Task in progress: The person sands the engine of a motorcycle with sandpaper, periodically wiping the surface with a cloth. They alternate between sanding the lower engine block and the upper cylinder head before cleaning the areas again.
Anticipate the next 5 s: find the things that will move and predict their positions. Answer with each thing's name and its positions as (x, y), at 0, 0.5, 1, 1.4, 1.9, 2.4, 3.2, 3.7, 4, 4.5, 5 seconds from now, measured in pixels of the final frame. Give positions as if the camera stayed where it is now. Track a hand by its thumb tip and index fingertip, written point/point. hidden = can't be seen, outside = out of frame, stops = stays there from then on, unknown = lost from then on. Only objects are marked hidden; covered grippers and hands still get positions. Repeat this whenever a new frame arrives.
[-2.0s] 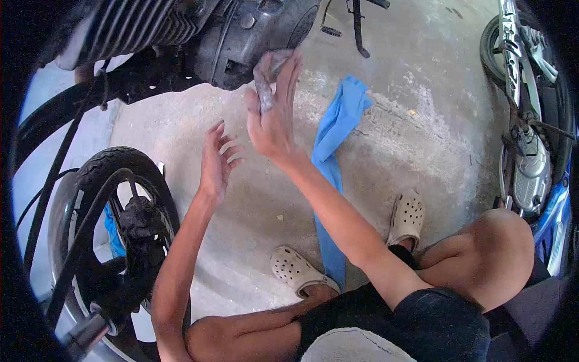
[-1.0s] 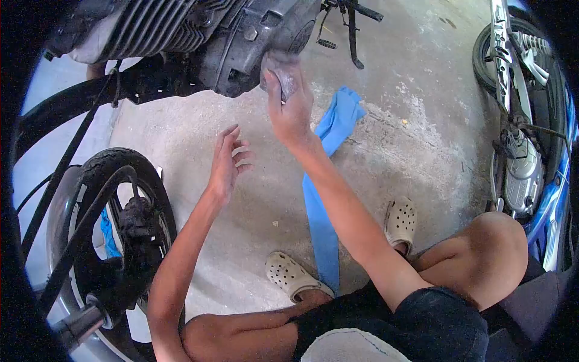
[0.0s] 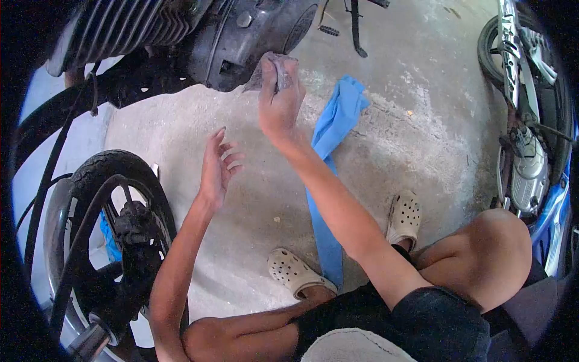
gray piece of sandpaper: (276, 72) (273, 59) outside (327, 0) outside outside outside outside outside outside (299, 141)
left hand: (217, 137)/(225, 128) (218, 137)/(228, 129) (219, 135)/(228, 129) (232, 132)/(237, 125) (224, 133)/(230, 126) (220, 125)/(228, 120) (217, 123)/(225, 119) (229, 121)/(233, 115) (233, 127)/(231, 123) (259, 128)/(258, 118) (299, 157)/(289, 129)
right hand: (262, 61)/(264, 53) (262, 56)/(264, 45) outside (285, 25)/outside outside outside (237, 5)/outside (219, 17)/outside (213, 50)/outside (266, 57)/(235, 19) (298, 131)/(303, 124)

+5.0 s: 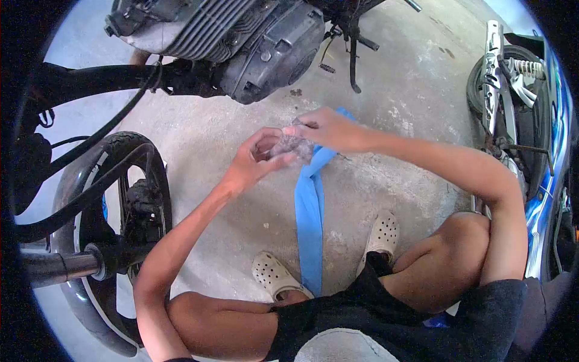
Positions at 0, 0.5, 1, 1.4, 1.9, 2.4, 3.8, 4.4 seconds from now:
gray piece of sandpaper: (291, 146) (295, 124) (294, 131) (285, 85) (272, 91) (267, 95) (279, 86) (255, 85)
left hand: (289, 156)/(285, 137) (284, 123)/(280, 117) (286, 131)/(281, 123) (229, 151)/(230, 146) (227, 141)/(232, 136) (231, 137)/(238, 134) (218, 142)/(226, 139) (205, 140)/(214, 134)
right hand: (291, 138)/(296, 136) (317, 107)/(308, 104) (283, 109)/(285, 108) (276, 79)/(282, 70) (268, 86)/(272, 78) (264, 89)/(268, 82) (272, 82)/(278, 69) (225, 117)/(252, 82)

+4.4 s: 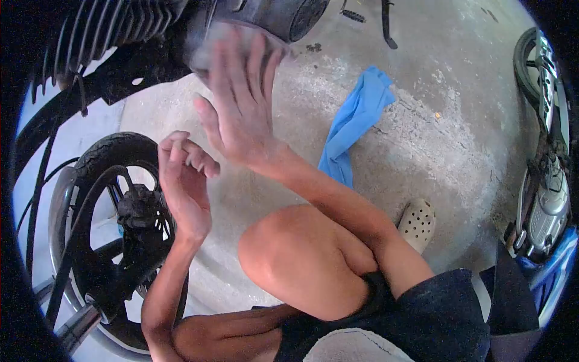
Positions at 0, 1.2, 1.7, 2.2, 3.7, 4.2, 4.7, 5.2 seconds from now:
gray piece of sandpaper: (233, 51) (322, 32) (301, 31) (326, 3) (341, 4) outside outside outside
left hand: (171, 152)/(188, 134) (280, 133)/(281, 133) (275, 145)/(268, 132) (273, 144)/(262, 127) (280, 130)/(271, 118) (274, 134)/(269, 123) (362, 119)/(332, 90) unknown
right hand: (196, 109)/(227, 48) (314, 43)/(334, 26) (259, 59)/(320, 11) (281, 16)/outside (330, 12)/outside outside outside unknown

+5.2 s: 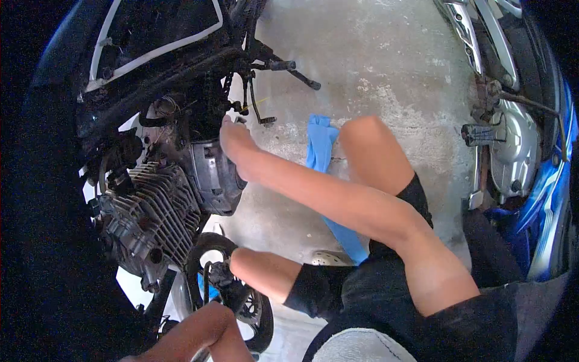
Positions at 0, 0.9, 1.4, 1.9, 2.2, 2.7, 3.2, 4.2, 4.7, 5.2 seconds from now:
gray piece of sandpaper: (233, 141) (231, 144) (241, 135) (229, 125) (227, 126) (232, 125) (244, 138) (247, 138) (246, 136) (238, 158)

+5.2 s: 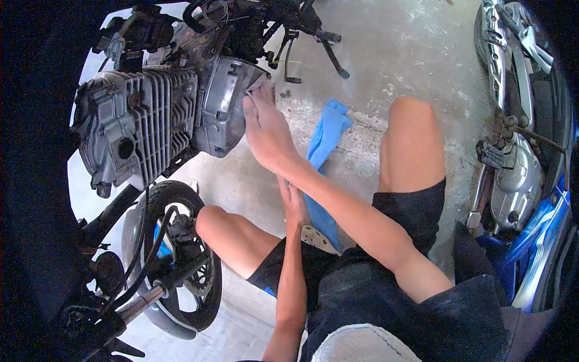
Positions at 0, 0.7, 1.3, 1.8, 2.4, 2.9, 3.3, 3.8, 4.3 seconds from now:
gray piece of sandpaper: (261, 88) (265, 82) (265, 82) (271, 85) (271, 86) (272, 84) (261, 83) (247, 95) (220, 87)
left hand: (292, 176)/(285, 162) (298, 173)/(288, 159) (303, 167)/(292, 154) (301, 165)/(292, 152) (299, 170)/(288, 157) (296, 173)/(289, 161) (307, 171)/(300, 157) (309, 177)/(304, 164) (288, 166)/(276, 156)
right hand: (252, 96)/(257, 85) (256, 86)/(256, 102) (259, 82)/(261, 97) (266, 82)/(261, 94) (270, 89)/(267, 88) (269, 93)/(270, 88) (241, 117)/(251, 96) (226, 133)/(237, 100) (216, 131)/(205, 101)

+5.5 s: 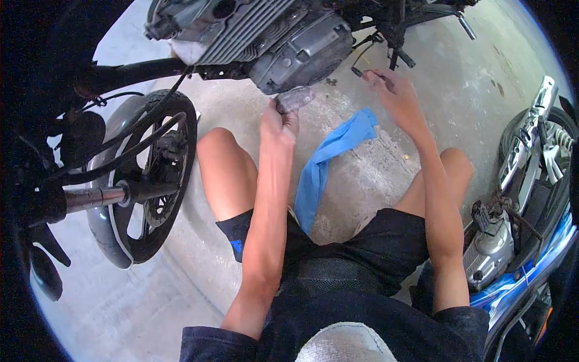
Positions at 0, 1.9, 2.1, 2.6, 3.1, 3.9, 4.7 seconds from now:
gray piece of sandpaper: (294, 99) (283, 95) (286, 95) (287, 90) (286, 90) (290, 86) (267, 76)
left hand: (270, 102)/(280, 92) (262, 88)/(274, 89) (260, 100)/(271, 91) (260, 97)/(269, 86) (265, 96)/(270, 84) (267, 95)/(273, 83) (245, 88)/(254, 85)
right hand: (375, 77)/(370, 75) (367, 90)/(366, 81) (366, 93)/(364, 83) (366, 97)/(363, 89) (366, 99)/(366, 90) (379, 106)/(377, 98) (375, 108)/(373, 99)

